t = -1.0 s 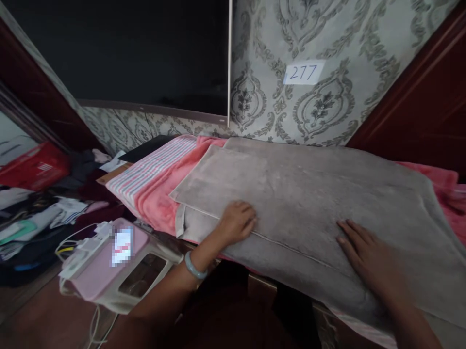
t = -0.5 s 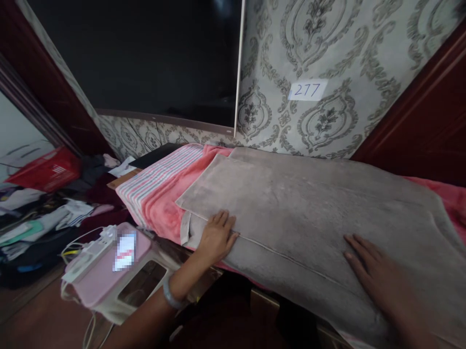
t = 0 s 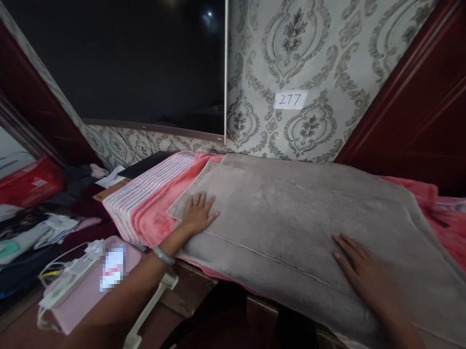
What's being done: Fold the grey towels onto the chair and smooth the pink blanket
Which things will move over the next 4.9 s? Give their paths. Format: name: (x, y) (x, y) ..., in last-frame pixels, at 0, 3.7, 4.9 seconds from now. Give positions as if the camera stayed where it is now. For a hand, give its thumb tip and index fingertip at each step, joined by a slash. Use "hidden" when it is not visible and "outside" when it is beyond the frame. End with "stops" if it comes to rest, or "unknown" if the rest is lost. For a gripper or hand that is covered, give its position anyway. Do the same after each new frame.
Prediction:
small grey towel with pale band: (299, 221) hidden (283, 213)
right hand: (335, 254)/(331, 238) (395, 247)/(403, 238) (320, 207)/(319, 194)

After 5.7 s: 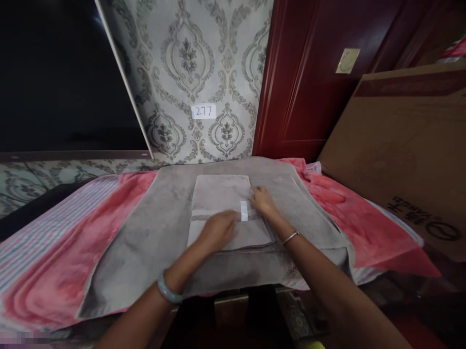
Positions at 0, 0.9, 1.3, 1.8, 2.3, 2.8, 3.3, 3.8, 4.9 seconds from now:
small grey towel with pale band: (224, 211) (226, 215) (226, 215) (226, 215) (222, 213) (223, 214) (215, 206) (205, 226) (179, 224)
left hand: (235, 223)/(242, 216) (224, 233)/(224, 213) (224, 235)/(225, 212) (223, 235)/(225, 213) (200, 213)/(199, 204) (201, 204)/(197, 200) (191, 188)/(191, 184) (163, 205)/(157, 195) (179, 212)/(184, 202)
right hand: (248, 197)/(246, 187) (233, 187)/(232, 181) (206, 198)/(199, 190) (212, 182)/(211, 177) (255, 208)/(252, 199) (291, 215)/(287, 210) (301, 210)/(297, 203) (293, 219)/(291, 213) (189, 194)/(187, 183)

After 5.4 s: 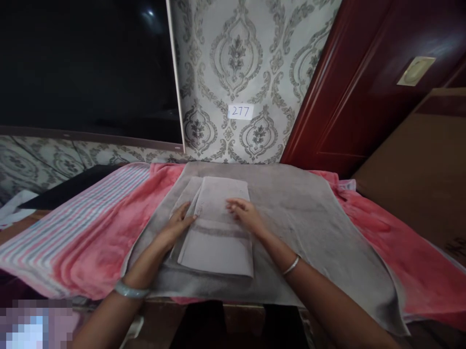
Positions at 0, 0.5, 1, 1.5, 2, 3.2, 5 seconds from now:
small grey towel with pale band: (215, 227) (215, 230) (215, 230) (215, 230) (214, 227) (235, 219) (222, 241)
left hand: (196, 216)/(194, 203) (197, 222)/(199, 205) (221, 241)/(217, 218) (220, 242)/(218, 218) (220, 242)/(218, 218) (194, 200)/(204, 202) (190, 208)/(195, 203)
right hand: (230, 207)/(224, 202) (228, 225)/(223, 213) (216, 193)/(213, 185) (220, 186)/(221, 184) (215, 188)/(219, 189) (271, 231)/(256, 227) (247, 204)/(246, 202)

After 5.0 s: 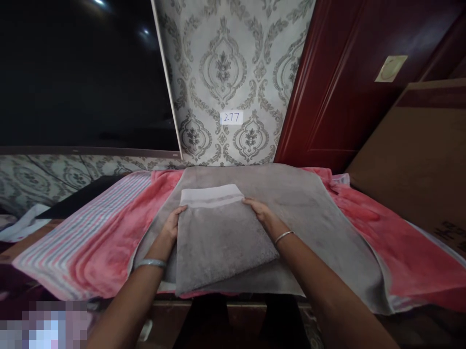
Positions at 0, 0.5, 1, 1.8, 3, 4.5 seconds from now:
small grey towel with pale band: (218, 238) (234, 217) (237, 217) (235, 224) stops
left hand: (189, 210)/(193, 205) (207, 194)/(210, 192) (209, 219)/(208, 213) (210, 191)/(208, 195) (209, 191)/(208, 196) (208, 191)/(204, 194)
right hand: (242, 203)/(241, 201) (261, 197)/(259, 194) (266, 221)/(263, 219) (262, 195)/(262, 201) (261, 195)/(259, 195) (258, 192)/(256, 194)

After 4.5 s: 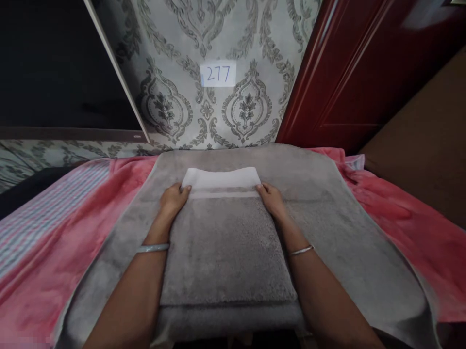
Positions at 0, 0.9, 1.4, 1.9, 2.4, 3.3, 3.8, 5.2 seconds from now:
left hand: (188, 188)/(183, 190) (213, 197)/(211, 181) (214, 198)/(205, 184) (206, 200)/(202, 190) (206, 186)/(200, 178) (204, 186)/(196, 181) (208, 260)/(208, 229) (178, 271)/(181, 246)
right hand: (255, 187)/(252, 188) (237, 201)/(239, 182) (233, 206)/(237, 189) (240, 205)/(242, 191) (229, 186)/(234, 177) (233, 186)/(237, 179) (243, 261)/(238, 232) (270, 301)/(274, 256)

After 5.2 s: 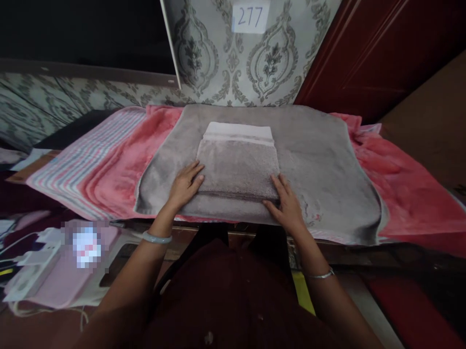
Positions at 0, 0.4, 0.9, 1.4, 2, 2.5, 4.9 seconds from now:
small grey towel with pale band: (237, 163) (237, 163) (239, 161) (239, 161) (236, 160) (238, 161) (232, 176)
left hand: (203, 176)/(203, 166) (204, 176)/(201, 166) (202, 177)/(202, 177) (207, 176)/(203, 170) (202, 179)/(197, 171) (199, 157)/(192, 142) (206, 122)/(207, 131)
right hand: (263, 199)/(271, 176) (281, 181)/(285, 170) (279, 176)/(276, 175) (274, 179)/(270, 177) (271, 181)/(270, 177) (280, 165)/(287, 150) (266, 128)/(262, 132)

